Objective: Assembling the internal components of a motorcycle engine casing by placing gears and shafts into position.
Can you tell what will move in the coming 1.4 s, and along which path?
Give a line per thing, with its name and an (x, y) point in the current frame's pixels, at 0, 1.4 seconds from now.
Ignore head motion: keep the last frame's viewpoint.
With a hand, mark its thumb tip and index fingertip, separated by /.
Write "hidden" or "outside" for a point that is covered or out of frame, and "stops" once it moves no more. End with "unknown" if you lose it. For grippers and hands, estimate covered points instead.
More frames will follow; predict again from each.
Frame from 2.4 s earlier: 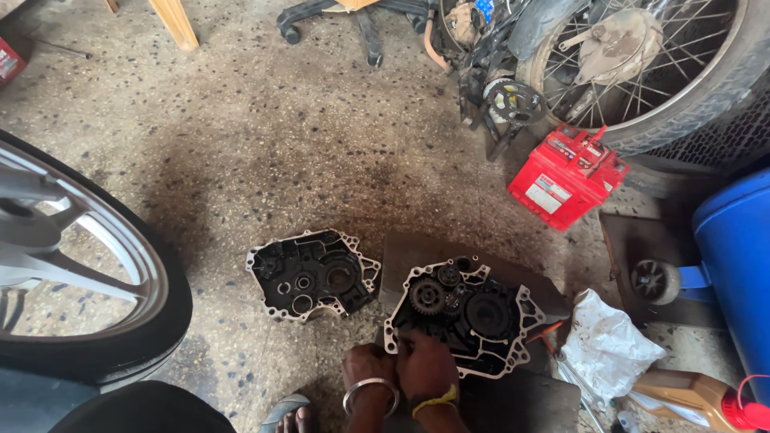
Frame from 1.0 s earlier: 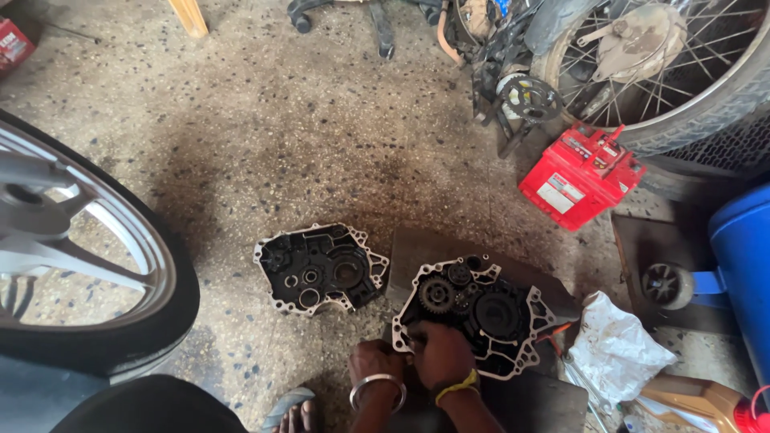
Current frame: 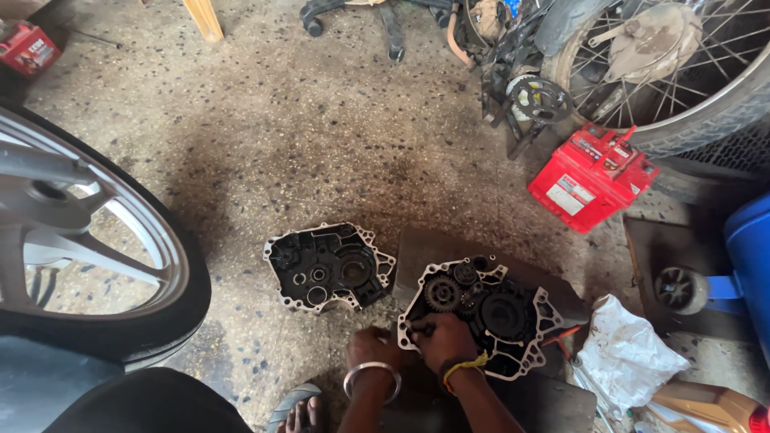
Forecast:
left hand: (397, 333)/(389, 335) (369, 309)/(372, 307)
right hand: (415, 337)/(417, 326) (433, 329)/(433, 319)

